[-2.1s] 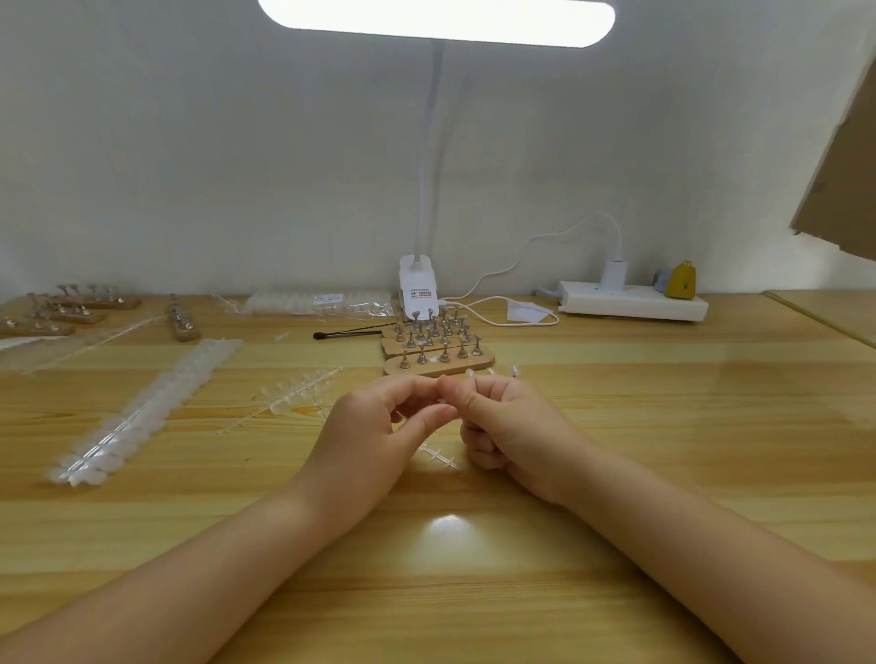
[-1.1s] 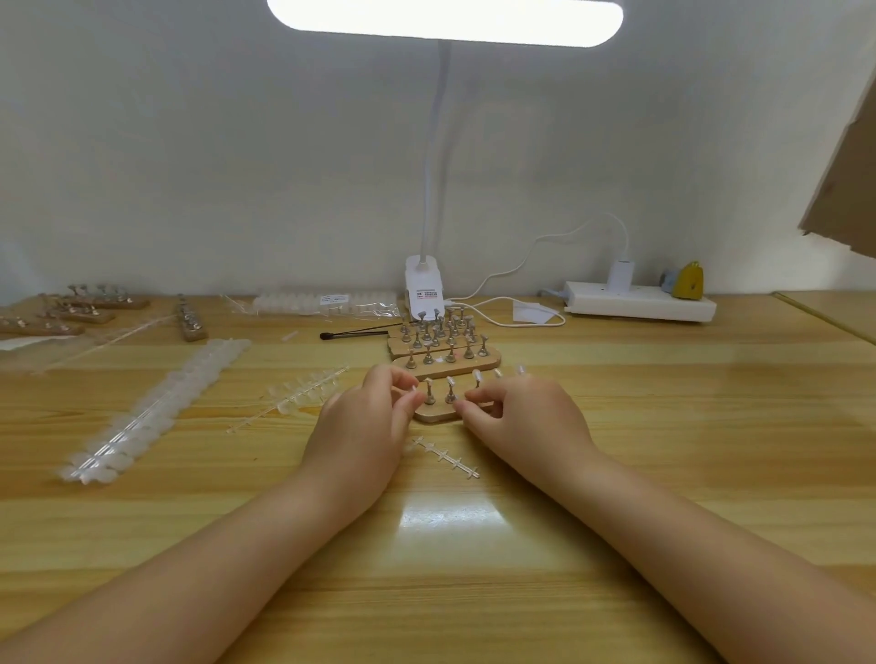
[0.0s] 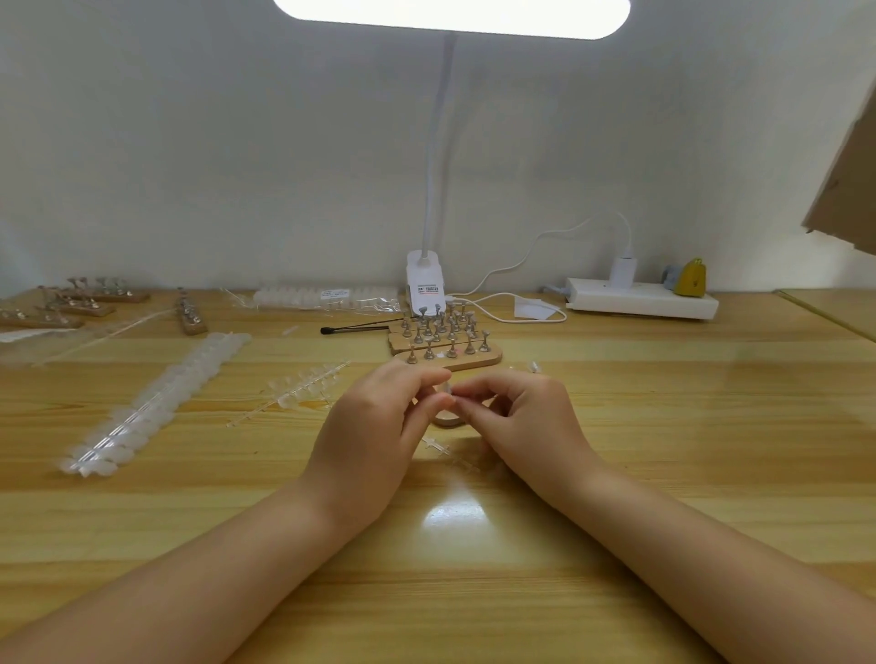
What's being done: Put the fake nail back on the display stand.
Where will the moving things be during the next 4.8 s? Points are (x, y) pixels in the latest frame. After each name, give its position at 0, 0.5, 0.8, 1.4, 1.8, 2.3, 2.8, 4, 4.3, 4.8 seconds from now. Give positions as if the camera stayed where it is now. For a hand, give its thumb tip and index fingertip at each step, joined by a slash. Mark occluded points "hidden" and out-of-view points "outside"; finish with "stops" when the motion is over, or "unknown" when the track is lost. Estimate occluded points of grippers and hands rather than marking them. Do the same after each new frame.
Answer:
clear fake nail: (448, 387) (447, 392) (449, 394) (452, 386) (453, 380) (473, 384) (473, 384) hidden hidden hidden
small plastic nail sprue: (449, 455) (449, 455) (449, 455) (449, 455) (449, 455) (449, 455) (430, 442) (449, 414) (460, 412) (478, 409)
left hand: (445, 398)/(448, 375) (446, 400)/(451, 379) (452, 406)/(458, 381) (456, 406)/(449, 416) (440, 376)/(442, 394) (412, 366)/(434, 392) (396, 373)/(411, 370) (442, 414)/(447, 411) (440, 400)/(436, 390) (425, 388)/(433, 378)
right hand: (444, 403)/(442, 393) (450, 403)/(443, 393) (458, 401)/(455, 398) (464, 399)/(461, 402) (457, 389)/(459, 390) (460, 387)/(469, 398) (428, 416)/(450, 421) (446, 404)/(452, 419) (436, 403)/(444, 411) (444, 407)/(448, 412)

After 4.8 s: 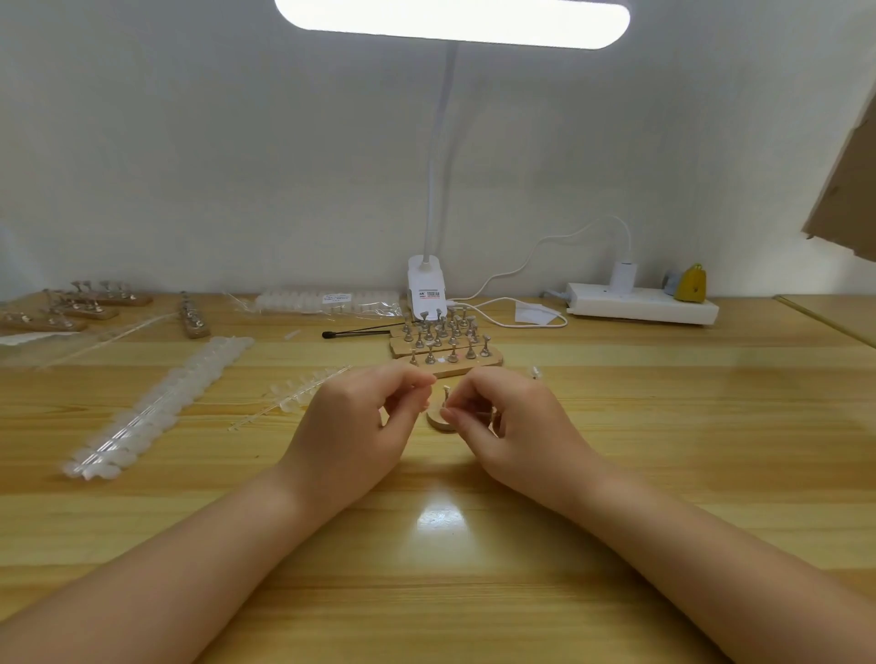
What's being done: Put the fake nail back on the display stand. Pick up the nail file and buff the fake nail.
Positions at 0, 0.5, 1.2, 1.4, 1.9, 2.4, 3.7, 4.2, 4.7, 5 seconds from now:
pink nail buffer: hidden hidden hidden hidden (369, 406) hidden (413, 362) (458, 388) (457, 381) (444, 367)
clear fake nail: hidden (448, 402) (446, 393) (444, 389) (447, 388) (446, 391) (457, 388) (460, 384) (463, 380) (465, 378)
small plastic nail sprue: (479, 413) (479, 407) (415, 400) (397, 398) (332, 410) hidden hidden hidden hidden hidden
left hand: (426, 392)/(434, 383) (433, 398)/(435, 393) (401, 360)/(413, 349) (422, 385)/(436, 373) (310, 301)/(320, 294) (426, 382)/(426, 364) (415, 378)/(426, 331) (447, 405)/(467, 373) (443, 394)/(463, 367) (437, 388)/(447, 354)
right hand: (445, 412)/(449, 417) (450, 405)/(453, 407) (450, 400)/(451, 405) (449, 396)/(450, 400) (444, 395)/(448, 371) (443, 400)/(441, 414) (455, 388)/(451, 397) (466, 387)/(462, 391) stops

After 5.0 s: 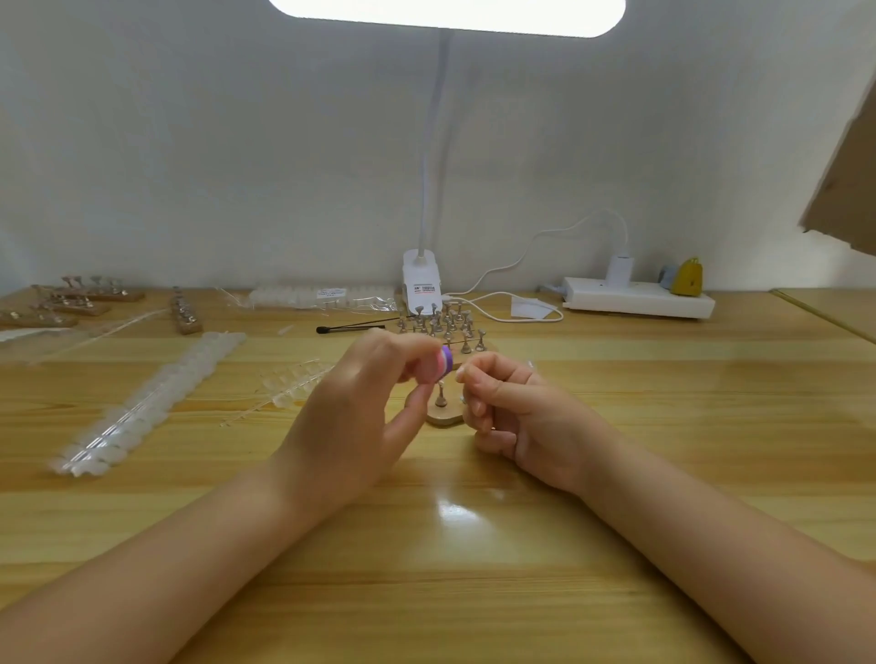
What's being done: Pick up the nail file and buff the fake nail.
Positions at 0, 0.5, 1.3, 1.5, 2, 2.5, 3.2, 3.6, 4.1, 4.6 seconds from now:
pink nail buffer: (438, 361) (438, 380) (465, 393) (422, 361) (447, 386) (462, 396) (486, 415) (449, 371) (453, 385) (495, 423)
left hand: (431, 383)/(440, 349) (431, 399)/(449, 359) (445, 393)/(489, 385) (411, 375)/(447, 361) (429, 386)/(473, 382) (446, 382)/(482, 386) (467, 400)/(506, 408) (433, 377)/(466, 370) (436, 375)/(444, 351) (463, 388)/(490, 383)
right hand: (463, 377)/(460, 381) (468, 376)/(468, 378) (463, 400)/(454, 396) (460, 391)/(461, 397) (462, 410)/(457, 407) (461, 398)/(462, 405) (464, 413)/(464, 411) (467, 391)/(467, 395) (468, 395)/(463, 395) (469, 407)/(466, 403)

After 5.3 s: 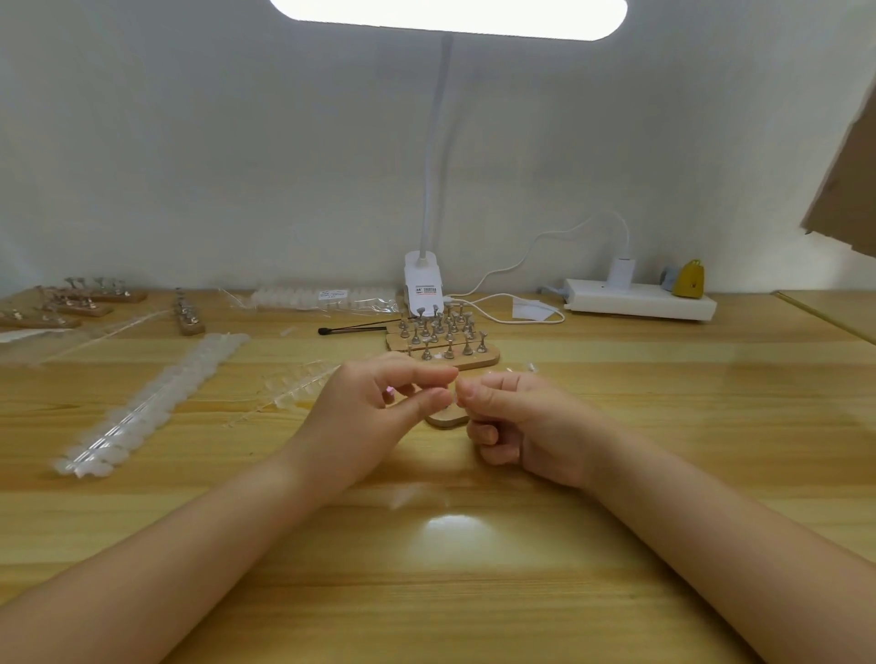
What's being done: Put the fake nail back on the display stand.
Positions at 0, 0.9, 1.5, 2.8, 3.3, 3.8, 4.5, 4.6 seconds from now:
left hand: (454, 394)/(466, 370) (416, 394)/(422, 377) (441, 405)/(442, 392) (445, 399)/(447, 380) (441, 392)/(449, 369) (437, 386)/(444, 382) (436, 382)/(446, 366) (441, 385)/(444, 375)
right hand: (450, 385)/(451, 406) (459, 393)/(477, 415) (446, 397)/(450, 412) (443, 400)/(448, 396) (446, 395)/(440, 394) (443, 404)/(434, 400) (441, 395)/(439, 390) (441, 397)/(438, 391)

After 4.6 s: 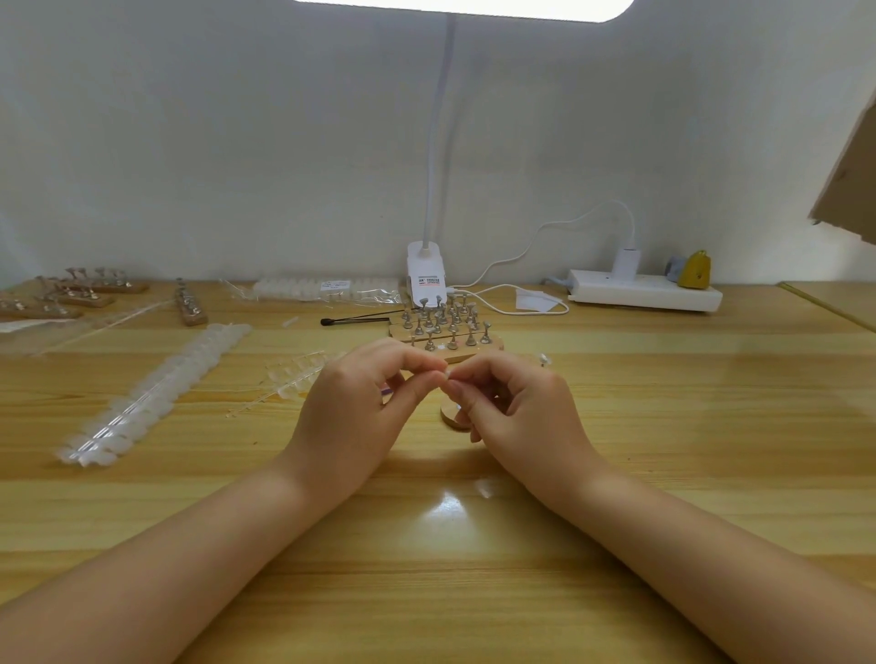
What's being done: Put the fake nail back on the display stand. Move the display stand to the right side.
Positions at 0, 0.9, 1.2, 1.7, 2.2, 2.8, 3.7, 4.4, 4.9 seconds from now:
wooden nail display stand: (494, 401) (492, 399) (493, 399) (500, 401) (507, 417) (761, 365) (866, 330) (874, 316) (872, 314)
clear fake nail: (448, 371) (459, 387) (464, 391) (464, 391) (454, 399) hidden hidden hidden hidden
left hand: (445, 375)/(448, 365) (417, 373)/(434, 353) (422, 383)/(439, 366) (436, 394)/(444, 363) (422, 379)/(435, 357) (563, 358)/(565, 342) (591, 365)/(600, 357) (595, 368)/(604, 364) (596, 372)/(605, 369)
right hand: (445, 388)/(442, 382) (452, 393)/(457, 404) (455, 393)/(472, 412) (533, 393)/(549, 359) (542, 435)/(530, 395) (747, 381)/(795, 390) (854, 344)/(868, 379) (849, 344)/outside (834, 348)/(835, 351)

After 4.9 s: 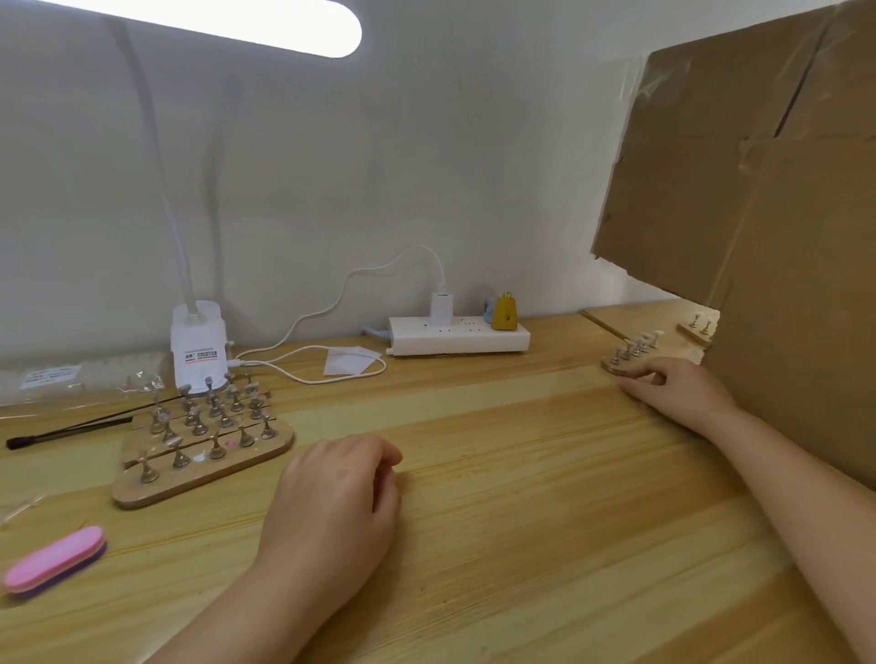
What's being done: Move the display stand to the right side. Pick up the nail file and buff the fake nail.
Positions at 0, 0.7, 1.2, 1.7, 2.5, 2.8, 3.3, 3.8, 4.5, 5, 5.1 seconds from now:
wooden nail display stand: (205, 463) (205, 463) (205, 463) (205, 463) (215, 489) (230, 508) (222, 517) (210, 526) hidden hidden hidden
clear sprue with nail tips: outside outside outside outside outside outside (4, 505) (5, 416) (244, 484) stops
left hand: (395, 461)/(407, 453) (391, 456)/(405, 446) (366, 471)/(382, 448) (120, 516)/(106, 482) (74, 510)/(97, 447) (15, 530)/outside outside outside (149, 530)/(131, 461) (149, 521)/(129, 516) (149, 525)/(128, 522)
right hand: (618, 376)/(620, 378) (625, 376)/(642, 358) (440, 393)/(446, 403) (300, 451)/(322, 390) (309, 451)/(306, 395) (333, 456)/(314, 407) (283, 512)/(288, 420) (306, 427)/(283, 380) (151, 516)/(154, 549) (154, 515)/(147, 545) (154, 513)/(143, 546)

